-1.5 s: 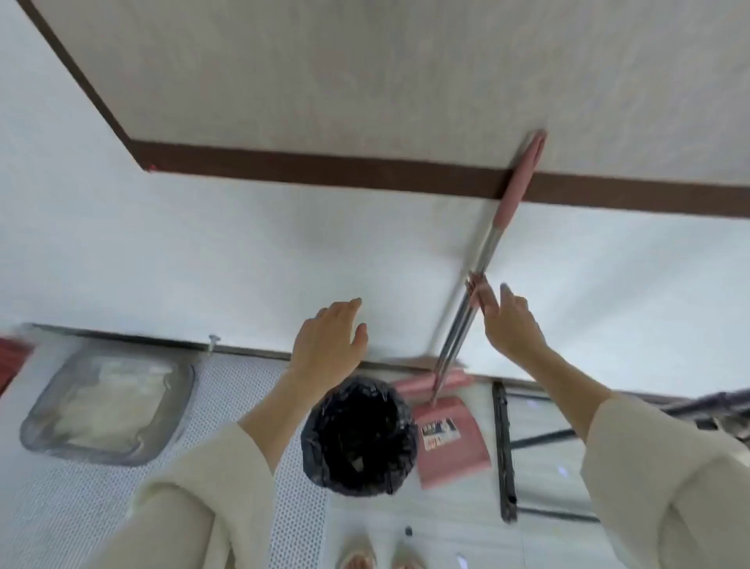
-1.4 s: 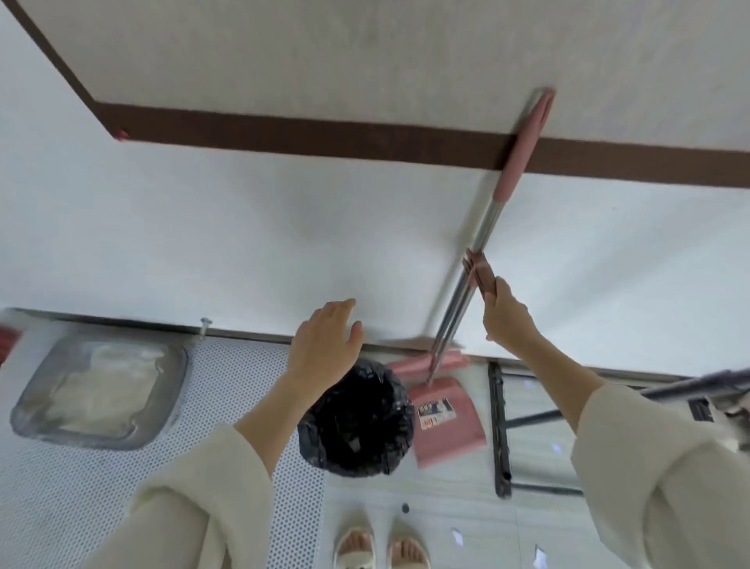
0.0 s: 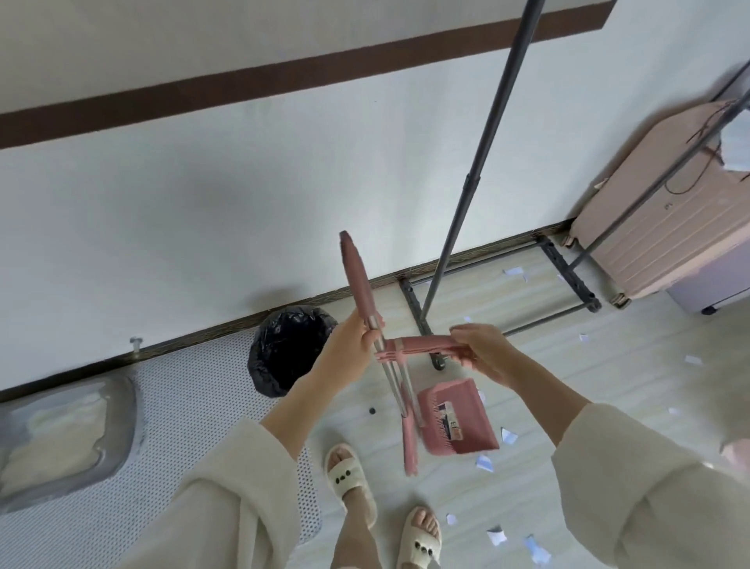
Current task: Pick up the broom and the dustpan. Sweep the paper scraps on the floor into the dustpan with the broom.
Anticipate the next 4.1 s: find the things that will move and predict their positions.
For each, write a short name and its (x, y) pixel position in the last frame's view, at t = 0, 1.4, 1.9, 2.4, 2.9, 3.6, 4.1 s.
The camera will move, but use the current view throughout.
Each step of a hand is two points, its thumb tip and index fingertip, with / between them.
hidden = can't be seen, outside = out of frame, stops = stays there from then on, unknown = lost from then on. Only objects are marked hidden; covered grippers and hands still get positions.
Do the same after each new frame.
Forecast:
pink broom with metal handle: (384, 352) (523, 378) (568, 387) (566, 400) (572, 400) (477, 415) (426, 440)
pink long-handled dustpan: (455, 413) (453, 454) (472, 483) (477, 496) (444, 486) (397, 485) (341, 472)
left hand: (375, 327)/(380, 321) (507, 365)/(513, 353) (527, 402)/(523, 382) (524, 411)/(508, 404) (467, 394)/(454, 388) (392, 410)/(392, 408) (327, 435)/(342, 428)
right hand: (450, 343)/(442, 343) (593, 324)/(591, 322) (629, 343)/(631, 350) (611, 360)/(607, 371) (623, 353)/(643, 372) (498, 434)/(477, 411) (449, 459)/(440, 453)

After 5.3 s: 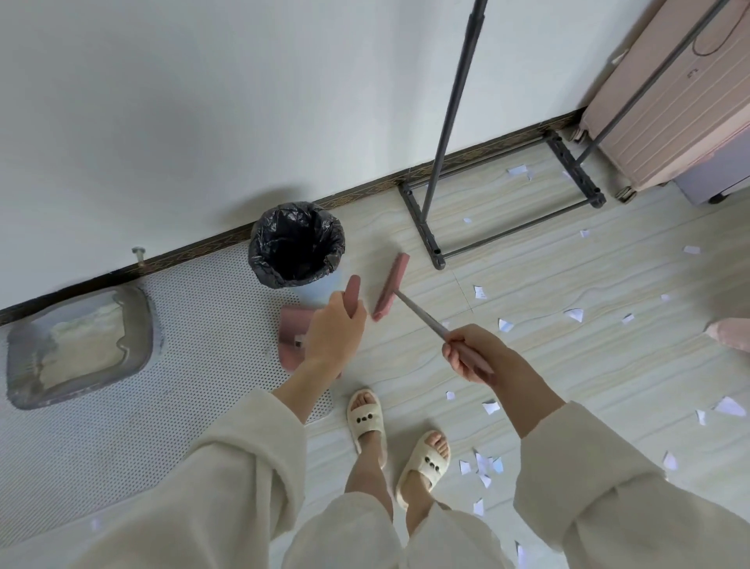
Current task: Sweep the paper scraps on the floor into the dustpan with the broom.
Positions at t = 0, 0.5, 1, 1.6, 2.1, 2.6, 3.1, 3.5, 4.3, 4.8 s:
pink broom with metal handle: (427, 318) (544, 370) (598, 385) (629, 381) (616, 245) (522, 155) (520, 142) (533, 124) (553, 139) (553, 135)
pink long-handled dustpan: (298, 338) (388, 342) (476, 307) (544, 294) (522, 225) (475, 180) (478, 165) (466, 150) stops
left hand: (358, 300)/(346, 304) (441, 317)/(423, 320) (511, 320)/(489, 320) (560, 303)/(537, 309) (535, 206)/(513, 209) (478, 142)/(465, 153) (476, 142)/(465, 150) (486, 146)/(474, 152) (499, 152)/(489, 156) (497, 152)/(485, 157)
right hand: (448, 342)/(444, 341) (561, 398)/(557, 396) (605, 400)/(604, 398) (629, 422)/(640, 422) (616, 282)/(621, 282) (531, 170)/(534, 167) (526, 155)/(525, 150) (549, 136)/(552, 131) (568, 155)/(565, 159) (583, 148)/(577, 151)

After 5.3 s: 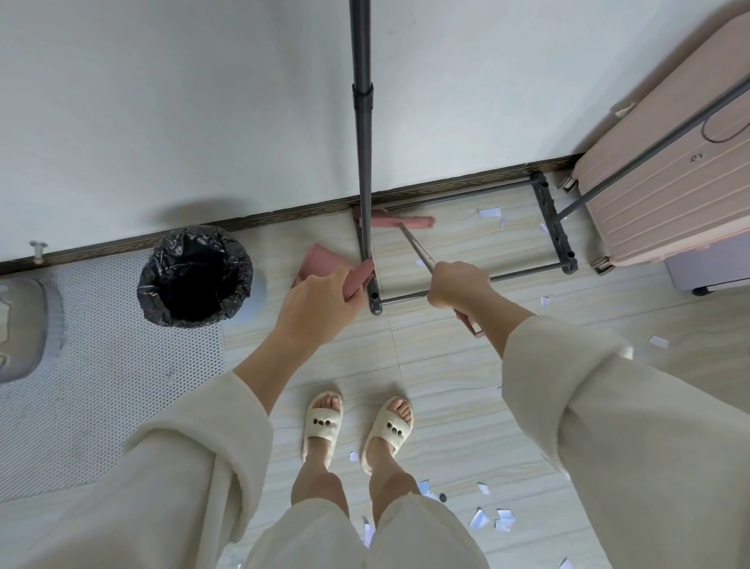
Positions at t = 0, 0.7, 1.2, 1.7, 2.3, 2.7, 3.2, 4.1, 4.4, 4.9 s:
pink broom with metal handle: (422, 252) (426, 252) (453, 262) (449, 273) (434, 268) (453, 257) (439, 244) (430, 245) (411, 243) (388, 240)
pink long-handled dustpan: (323, 266) (322, 266) (325, 277) (331, 272) (325, 268) (325, 267) (322, 262) (345, 279) (341, 278) (311, 275)
left hand: (356, 285)/(345, 284) (364, 282)/(350, 282) (374, 291)/(361, 293) (343, 285)/(333, 283) (356, 286)/(348, 285) (366, 281)/(353, 280) (367, 277)/(356, 276) (346, 261)/(337, 261) (335, 261)/(328, 263) (287, 227)/(270, 229)
right hand: (445, 290)/(440, 282) (456, 285)/(449, 276) (489, 297)/(479, 291) (485, 302)/(479, 300) (460, 294)/(456, 289) (481, 287)/(479, 287) (450, 259)/(449, 261) (440, 258)/(439, 258) (411, 253)/(409, 254) (388, 258)/(388, 256)

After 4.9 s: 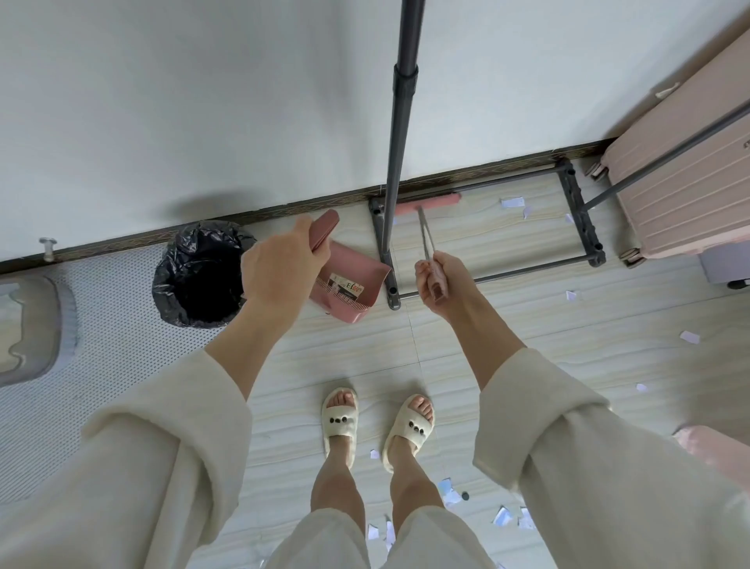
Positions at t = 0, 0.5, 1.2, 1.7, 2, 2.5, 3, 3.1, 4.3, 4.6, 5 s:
pink broom with metal handle: (428, 242) (450, 240) (520, 301) (602, 294) (655, 259) (671, 215) outside (748, 228) (735, 300) (732, 315) outside
pink long-handled dustpan: (348, 283) (348, 285) (331, 296) (447, 341) (546, 286) (593, 175) (589, 177) (586, 177) (653, 170) (660, 174) (653, 188)
oblong white paper scrap: (512, 202) (512, 202) (512, 202) hidden hidden hidden outside outside outside outside (693, 287)
small white paper scrap: hidden (424, 257) (455, 303) stops
left hand: (322, 231)/(303, 233) (330, 231)/(314, 233) (420, 286)/(409, 297) (526, 248)/(502, 263) (604, 216)/(579, 231) (657, 189)/(638, 191) (664, 186)/(645, 192) (663, 187)/(642, 192) (718, 202)/(689, 206) (715, 208)/(689, 210) (716, 222)/(688, 223)
right hand: (427, 261)/(429, 259) (461, 269)/(457, 267) (539, 313)/(525, 308) (622, 324)/(616, 336) (659, 294)/(660, 300) (674, 236)/(680, 238) outside outside (747, 331)/(741, 326) (749, 350)/(743, 348) outside

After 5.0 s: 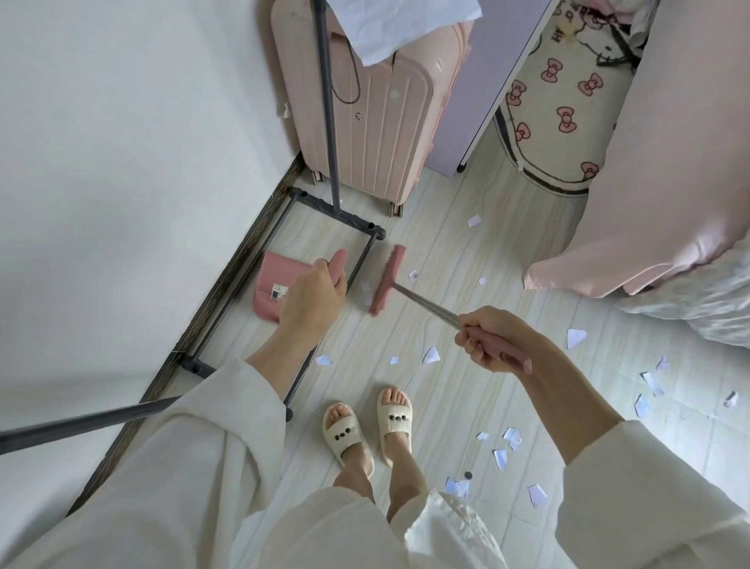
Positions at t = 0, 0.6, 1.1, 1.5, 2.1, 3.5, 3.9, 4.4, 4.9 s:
pink broom with metal handle: (436, 309) (444, 296) (450, 306) (442, 345) (433, 448) (501, 374) (461, 242) (427, 149) (404, 110)
pink long-handled dustpan: (281, 289) (304, 282) (310, 282) (304, 296) (335, 371) (388, 329) (336, 254) (324, 220) (333, 206)
oblong white paper scrap: (384, 293) (422, 288) (473, 305) stops
left hand: (341, 269)/(329, 283) (368, 265)/(356, 279) (368, 268)/(356, 282) (358, 287)/(345, 304) (366, 387)/(348, 392) (418, 334)/(402, 351) (376, 247)/(362, 261) (369, 198)/(358, 209) (374, 188)/(360, 196)
right hand: (458, 325)/(453, 330) (458, 310)/(453, 310) (469, 317)/(464, 322) (468, 361)/(462, 367) (450, 472)/(451, 480) (521, 406)/(520, 407) (487, 265)/(480, 268) (444, 144)/(443, 142) (408, 82)/(405, 87)

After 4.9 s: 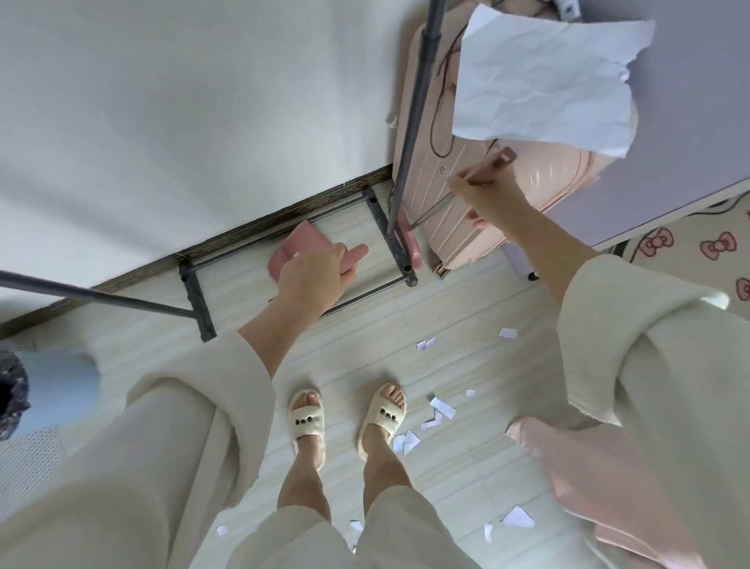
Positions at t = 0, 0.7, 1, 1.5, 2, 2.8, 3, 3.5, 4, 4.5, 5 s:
pink broom with metal handle: (435, 208) (463, 214) (457, 218) (497, 240) (474, 310) (487, 432) (490, 412) (505, 460) (720, 482) outside outside
pink long-handled dustpan: (298, 251) (309, 256) (310, 255) (309, 262) (314, 269) (318, 308) (353, 308) (421, 370) (577, 413) (645, 372) (648, 370)
left hand: (350, 260)/(336, 258) (365, 267)/(350, 268) (367, 269)/(353, 274) (370, 279)/(356, 284) (386, 292)/(375, 286) (360, 339)/(346, 334) (386, 346)/(368, 344) (446, 386)/(423, 387) (603, 385)/(574, 378) (674, 360)/(643, 352) (677, 359)/(645, 351)
right hand: (454, 184)/(452, 186) (484, 155)/(490, 169) (486, 201)/(486, 213) (526, 174)/(524, 188) (504, 311)/(508, 335) (557, 446)/(530, 452) (520, 420)/(509, 430) (523, 478)/(544, 499) (703, 501)/(724, 510) outside outside

